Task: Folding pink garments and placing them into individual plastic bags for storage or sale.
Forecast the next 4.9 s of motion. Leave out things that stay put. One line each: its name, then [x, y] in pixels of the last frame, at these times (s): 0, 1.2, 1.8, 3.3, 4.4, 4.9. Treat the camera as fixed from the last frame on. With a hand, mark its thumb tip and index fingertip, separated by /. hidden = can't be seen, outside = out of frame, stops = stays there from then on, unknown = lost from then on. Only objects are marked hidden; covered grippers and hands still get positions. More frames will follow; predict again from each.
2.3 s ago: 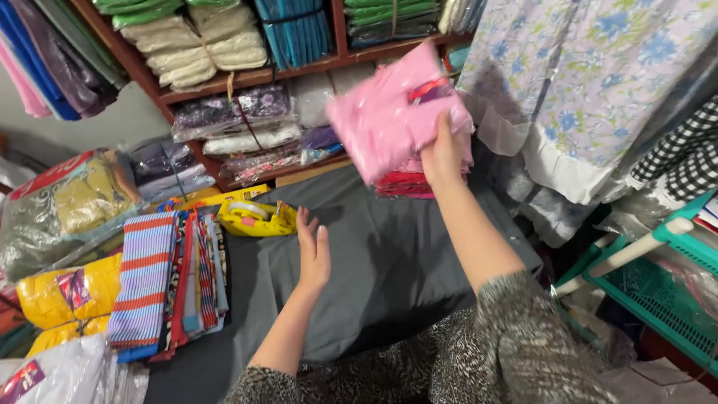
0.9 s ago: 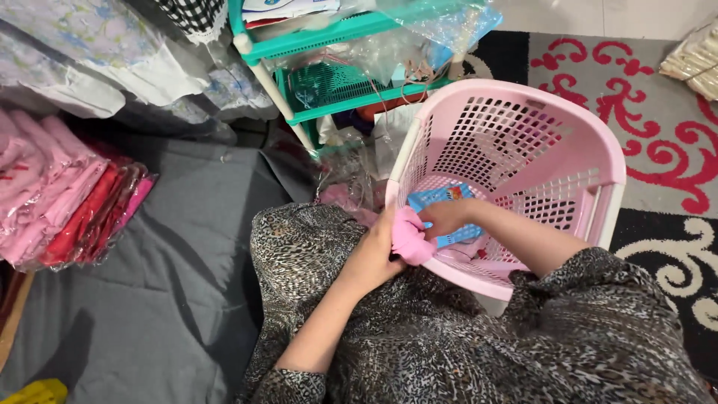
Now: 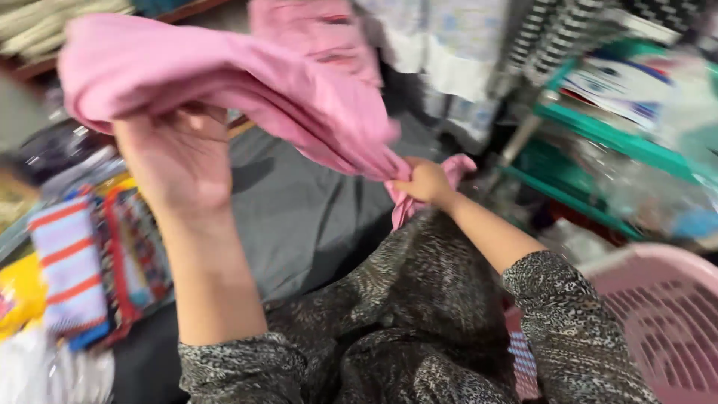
pink leggings with tag: [264, 90] [288, 223] [293, 203] [355, 117] [387, 115] [399, 121]
left hand: [129, 86]/[154, 69] [306, 185]/[289, 175] [309, 135]/[310, 139] [255, 254]/[244, 260] [251, 251]/[262, 248] [284, 256]/[270, 254]
right hand: [394, 186]/[398, 173] [377, 173]/[371, 159] [367, 150]/[369, 139] outside unknown

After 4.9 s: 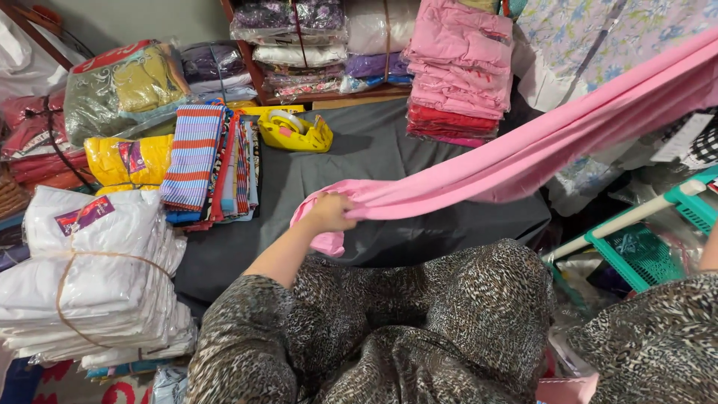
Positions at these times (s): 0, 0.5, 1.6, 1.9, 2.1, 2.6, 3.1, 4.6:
pink leggings with tag: [527, 151] [450, 168] [330, 193] [324, 198] [331, 203] [396, 200] [416, 200] [415, 212]
left hand: [355, 222]/[344, 215] [227, 162]/[221, 147] [321, 162]/[299, 135] [346, 161]/[321, 123] [358, 169]/[331, 125] [405, 234]/[395, 199] [383, 235]/[403, 197] [340, 194]/[338, 189]

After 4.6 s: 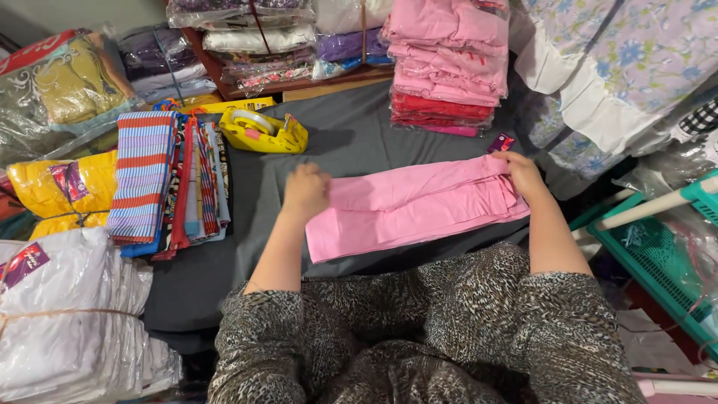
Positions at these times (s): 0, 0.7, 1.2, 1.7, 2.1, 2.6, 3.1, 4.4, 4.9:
pink leggings with tag: [413, 206] [411, 206] [388, 211] [354, 218] [350, 219] [353, 215] [380, 179] [411, 174] [411, 174]
left hand: [329, 194]/[326, 189] [393, 227]/[392, 202] [314, 157]/[340, 179] [320, 215]/[305, 203] [306, 181]/[300, 178] [318, 196]/[308, 174] [349, 190]/[331, 193] [493, 238]/[518, 205] [598, 279]/[628, 253]
right hand: [510, 165]/[491, 154] [489, 168]/[512, 168] [419, 166]/[441, 136] [389, 186]/[383, 172] [382, 200]/[381, 177] [387, 207]/[405, 200] [418, 146]/[428, 153] outside outside

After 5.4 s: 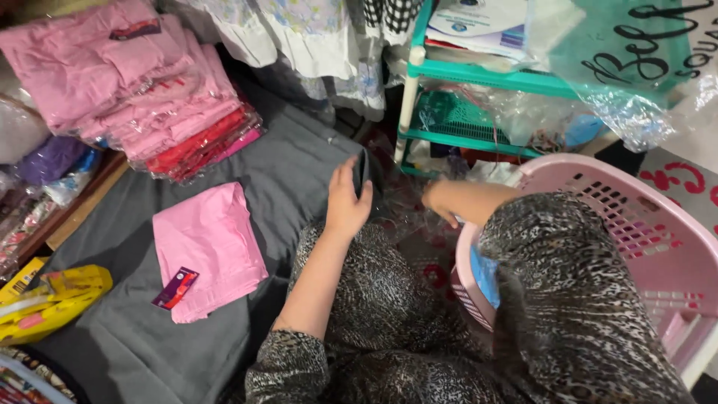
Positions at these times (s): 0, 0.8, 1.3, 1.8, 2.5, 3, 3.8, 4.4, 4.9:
clear plastic bag: hidden hidden hidden hidden [398, 118] [408, 115] [304, 140] [174, 191] [160, 222]
crumpled clear plastic bag: [409, 213] [429, 172] [428, 202] [432, 204] [441, 209] [441, 209] [441, 209] hidden hidden
left hand: [370, 182]/[356, 157] [368, 172]/[371, 174] [390, 223]/[383, 211] [351, 174]/[343, 157] [379, 164]/[376, 144] [372, 164]/[345, 139] [266, 152]/[267, 166] [76, 279]/[102, 276] [119, 306]/[126, 303]
right hand: [457, 231]/[438, 211] [426, 117]/[422, 118] [413, 169]/[406, 160] [384, 179]/[385, 179] [427, 92]/[417, 91] [447, 89]/[444, 46] [404, 104]/[376, 93] [245, 139]/[243, 141] [238, 206]/[236, 198]

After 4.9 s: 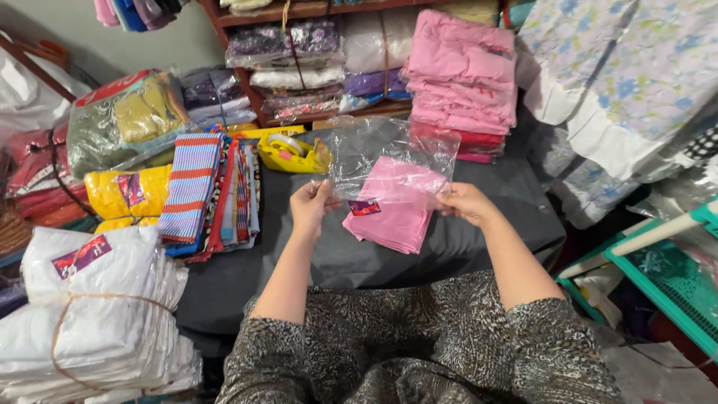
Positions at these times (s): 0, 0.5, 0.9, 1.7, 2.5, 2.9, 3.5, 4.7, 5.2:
pink leggings with tag: [395, 205] [395, 205] [395, 205] [395, 205] [401, 202] [405, 202] [402, 203] [483, 175] [437, 225]
clear plastic bag: [390, 160] [396, 225] [396, 245] [374, 201] [371, 201] [350, 188] [340, 200] [378, 171] [374, 175]
left hand: [328, 184]/[330, 186] [337, 207]/[320, 197] [355, 223]/[348, 230] [352, 211]/[347, 213] [376, 214]/[382, 215] [341, 213]/[323, 189] [326, 239]/[334, 223] [367, 217]/[382, 196] [360, 223]/[378, 181]
right hand: [437, 196]/[437, 190] [454, 210]/[441, 195] [446, 188]/[442, 184] [417, 216]/[429, 221] [390, 208]/[412, 193] [396, 209]/[401, 210] [388, 214]/[404, 210] [443, 204]/[442, 194] [455, 230]/[440, 209]

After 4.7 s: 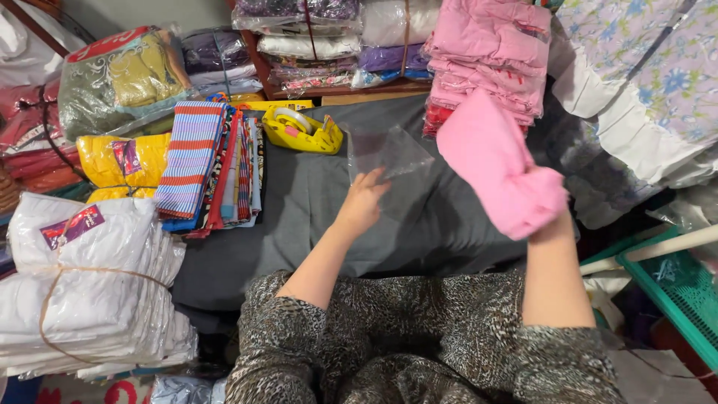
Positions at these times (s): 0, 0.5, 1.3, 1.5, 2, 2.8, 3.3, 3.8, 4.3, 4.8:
pink leggings with tag: [499, 166] [446, 216] [397, 201] [397, 187] [405, 176] [385, 173] [381, 174] [392, 181] [392, 178] [386, 185]
clear plastic bag: [387, 155] [383, 159] [381, 165] [392, 161] [403, 171] [384, 176] [383, 179] [393, 184] [393, 182] [386, 188]
left hand: [372, 203]/[389, 182] [365, 210]/[388, 167] [416, 225]/[440, 202] [351, 170]/[337, 170] [394, 198]/[406, 210] [400, 209]/[380, 212] [399, 228]/[376, 218] [373, 190]/[359, 176] [376, 189]/[364, 181] [377, 188]/[365, 176]
right hand: [454, 194]/[453, 184] [465, 223]/[450, 199] [418, 221]/[408, 203] [417, 212]/[408, 184] [411, 208]/[396, 180] [382, 199]/[377, 175] [383, 201]/[380, 172] [421, 228]/[414, 197] [418, 215]/[408, 207] [383, 210]/[386, 195]

